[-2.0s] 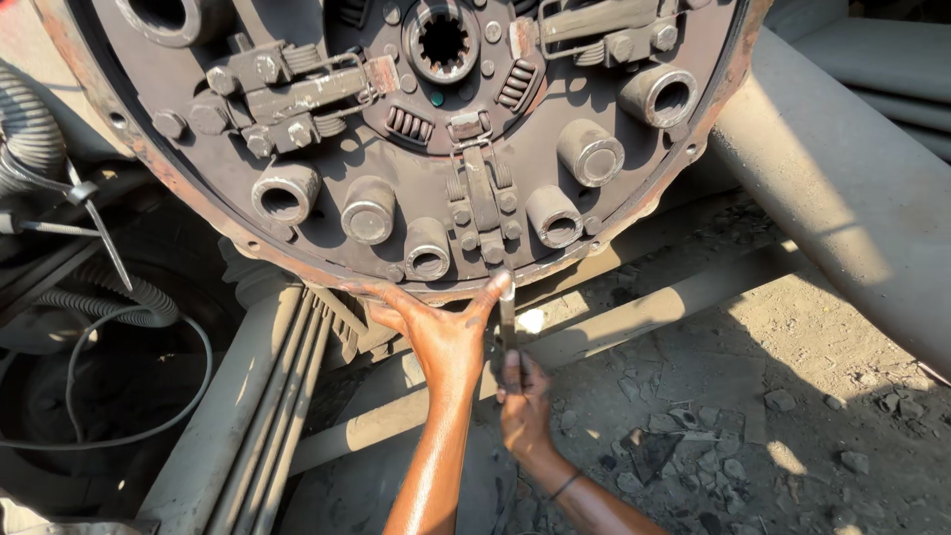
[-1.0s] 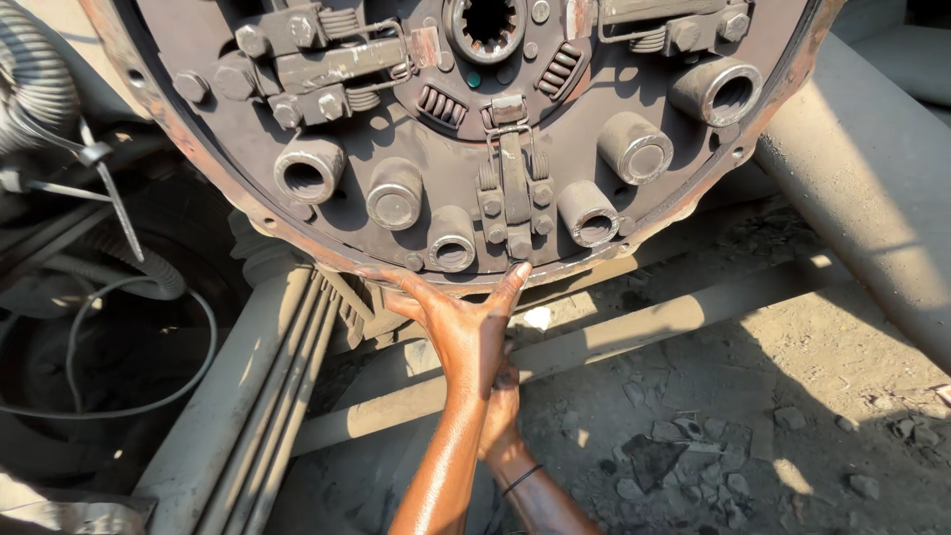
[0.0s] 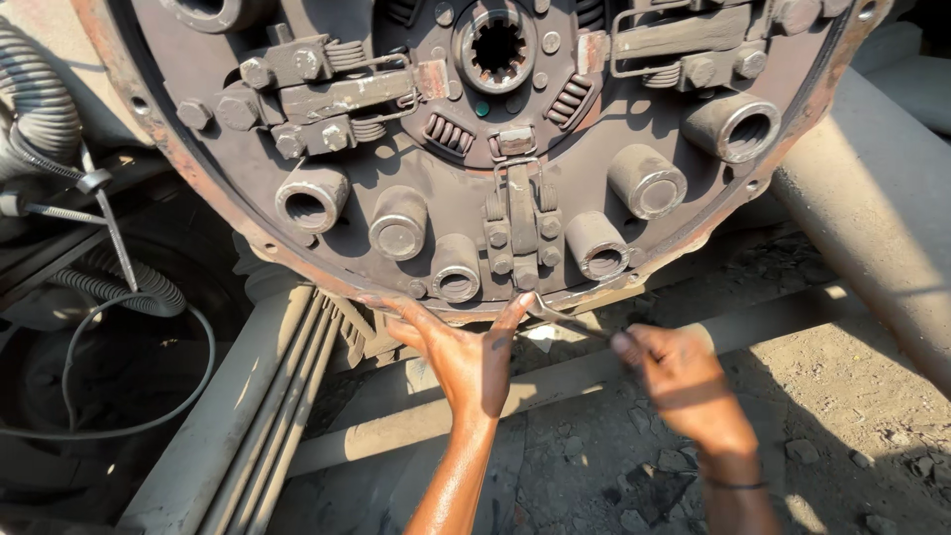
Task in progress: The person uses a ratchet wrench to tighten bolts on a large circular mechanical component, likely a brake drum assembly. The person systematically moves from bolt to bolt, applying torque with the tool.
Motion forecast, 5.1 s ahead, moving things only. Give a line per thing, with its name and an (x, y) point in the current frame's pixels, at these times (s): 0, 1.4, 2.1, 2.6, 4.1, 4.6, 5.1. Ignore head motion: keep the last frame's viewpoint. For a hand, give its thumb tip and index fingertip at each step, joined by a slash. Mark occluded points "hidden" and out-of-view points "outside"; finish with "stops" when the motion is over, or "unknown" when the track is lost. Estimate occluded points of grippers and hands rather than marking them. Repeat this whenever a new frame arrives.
steel ring wrench: (587, 330) (530, 355) (597, 320) (555, 366) (472, 362) (533, 360) (558, 345)
large round clutch pressure plate: (493, 82) (493, 82) (493, 82) (493, 82) (507, 149) (501, 133) (501, 133)
left hand: (531, 297)/(369, 303) (523, 297)/(365, 290) (523, 297)/(370, 289) (530, 301)/(361, 300) (442, 430)/(425, 395) (465, 424)/(422, 387) (463, 423)/(422, 389)
right hand: (578, 335)/(585, 360) (536, 340)/(520, 373) (621, 339)/(639, 333) (568, 367)/(576, 375) (434, 393)/(429, 429) (547, 390)/(571, 431) (582, 375)/(605, 407)

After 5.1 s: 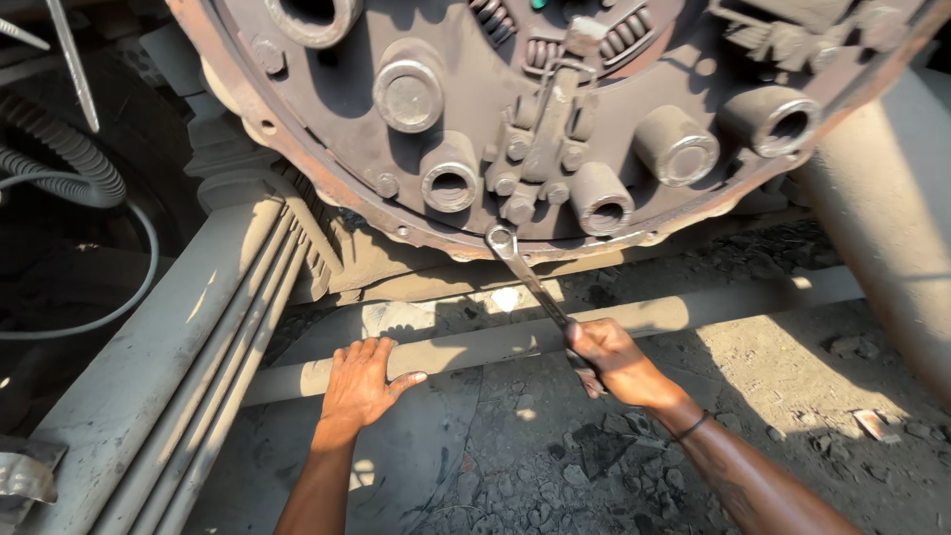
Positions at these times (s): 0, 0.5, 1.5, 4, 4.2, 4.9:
steel ring wrench: (545, 302) (497, 307) (445, 292) hidden (268, 208) (411, 307)
large round clutch pressure plate: (557, 67) (505, 122) outside stops
left hand: (438, 368)/(396, 331) (430, 384)/(399, 352) (428, 371)/(393, 332) unknown
right hand: (567, 333)/(582, 366) (498, 356)/(498, 383) (443, 329)/(438, 362) (414, 208)/(350, 175) (239, 142)/(275, 133) (410, 325)/(393, 339)

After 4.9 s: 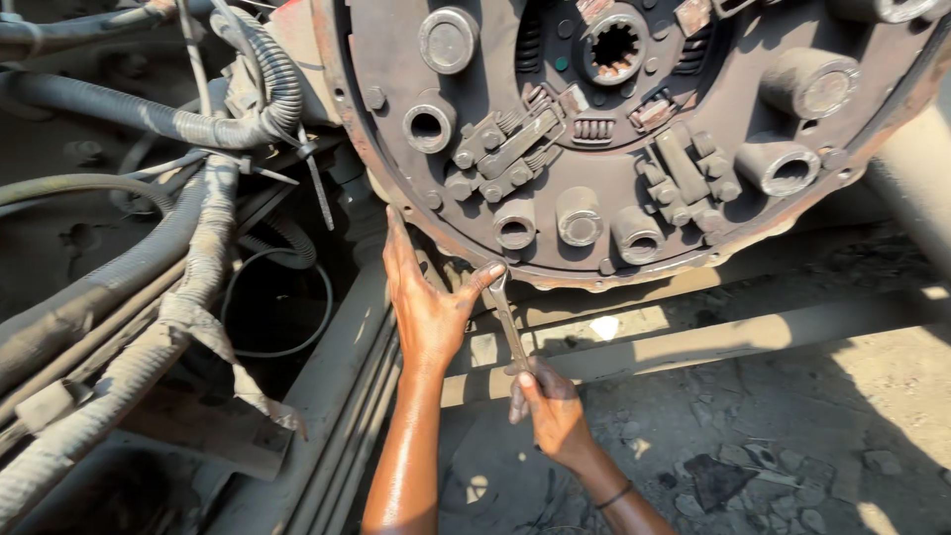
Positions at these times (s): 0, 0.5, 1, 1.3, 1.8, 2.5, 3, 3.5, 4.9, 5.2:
steel ring wrench: (513, 339) (634, 355) (604, 361) (605, 361) (606, 363) (603, 366) (604, 367) (592, 358) (530, 336) (590, 285)
left hand: (500, 257)/(384, 197) (524, 265)/(517, 248) (524, 280)/(514, 254) (522, 279)/(517, 252) (517, 274)/(502, 252) (519, 286)/(519, 263) (522, 270)/(504, 256) (510, 287)/(516, 249) (514, 265)/(424, 217) (518, 251)/(424, 214)
right hand: (512, 353)/(500, 365) (641, 388)/(638, 405) (613, 392)/(604, 410) (615, 391)/(604, 407) (613, 393)/(602, 409) (613, 394)/(607, 420) (613, 397)/(604, 418) (611, 386)/(612, 410) (520, 345)/(517, 339) (629, 300)/(630, 289)

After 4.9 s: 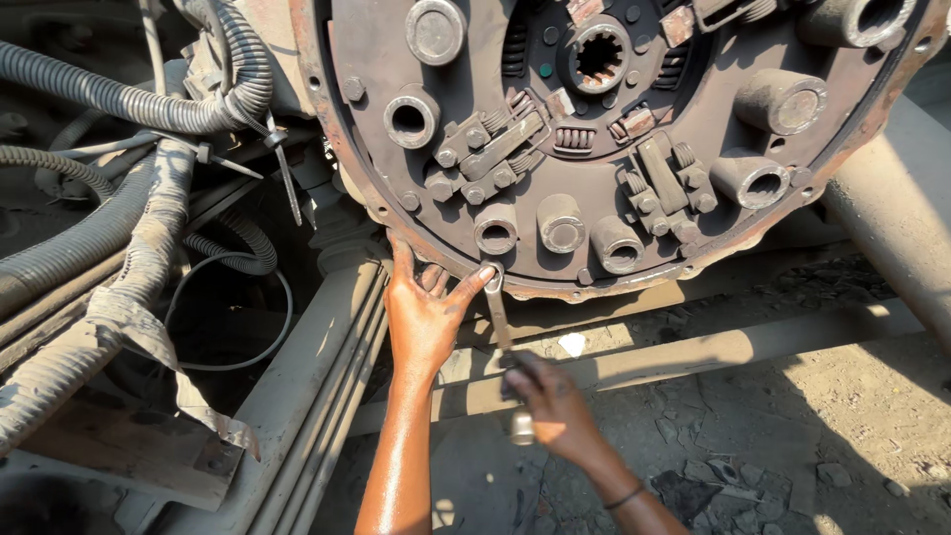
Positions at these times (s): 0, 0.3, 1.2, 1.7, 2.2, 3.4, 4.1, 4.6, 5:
steel ring wrench: (505, 345) (567, 292) (561, 297) (543, 302) (494, 332) (534, 303) (532, 311) (547, 305) (502, 338)
left hand: (492, 268)/(398, 217) (496, 253)/(398, 212) (495, 223)/(383, 186) (498, 234)/(389, 193) (500, 253)/(397, 211) (484, 259)/(405, 221) (483, 262)/(396, 222) (480, 261)/(407, 221) (485, 260)/(403, 215)
right hand: (495, 353)/(492, 348) (606, 308)/(607, 297) (564, 310)/(563, 315) (545, 311)/(561, 326) (486, 303)/(471, 346) (542, 321)/(557, 327) (535, 320)/(549, 346) (544, 342)/(560, 338) (505, 328)/(498, 371)

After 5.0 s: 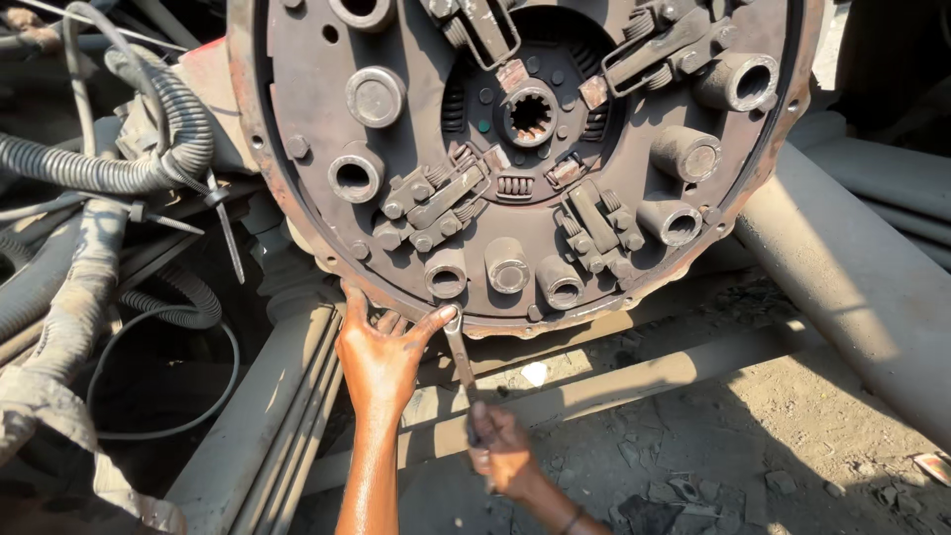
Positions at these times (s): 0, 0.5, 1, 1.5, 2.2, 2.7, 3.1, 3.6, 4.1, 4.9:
steel ring wrench: (468, 383) (525, 337) (509, 374) (508, 364) (494, 374) (480, 374) (464, 368) (481, 362) (594, 346) (545, 368)
left hand: (448, 308)/(363, 266) (441, 303)/(360, 266) (442, 314)/(355, 276) (437, 302)/(361, 261) (433, 305)/(361, 270) (428, 300)/(355, 267) (445, 295)/(372, 260) (462, 311)/(313, 263) (534, 309)/(446, 301) (522, 317)/(449, 304)
right hand: (471, 373)/(466, 418) (548, 380)/(565, 372) (527, 421)/(554, 409) (645, 363)/(639, 340) (627, 356)/(613, 303) (552, 382)/(549, 347) (440, 406)/(429, 400) (484, 350)/(478, 365) (605, 350)/(612, 348) (534, 366)/(525, 353)

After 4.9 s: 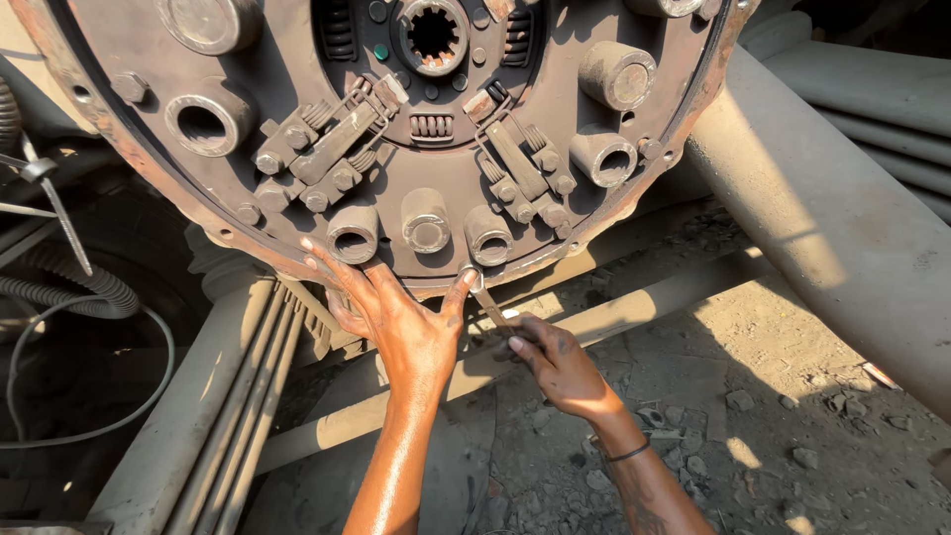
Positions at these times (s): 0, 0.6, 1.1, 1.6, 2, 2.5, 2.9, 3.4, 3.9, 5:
steel ring wrench: (499, 324) (511, 366) (528, 376) (522, 380) (521, 381) (517, 387) (536, 378) (543, 300) (455, 348) (507, 317)
left hand: (472, 272)/(392, 266) (452, 292)/(423, 282) (461, 298)/(457, 262) (466, 292)/(461, 264) (468, 294)/(469, 266) (470, 293)/(460, 264) (452, 301)/(462, 262) (458, 290)/(439, 267) (466, 278)/(439, 266) (463, 284)/(453, 267)
right hand: (487, 324)/(479, 310) (490, 363)/(478, 351) (518, 377)/(508, 371) (513, 381)/(506, 369) (512, 386)/(503, 378) (510, 391)/(501, 388) (531, 371)/(524, 362) (522, 294)/(531, 288) (463, 293)/(438, 295) (512, 318)/(519, 330)

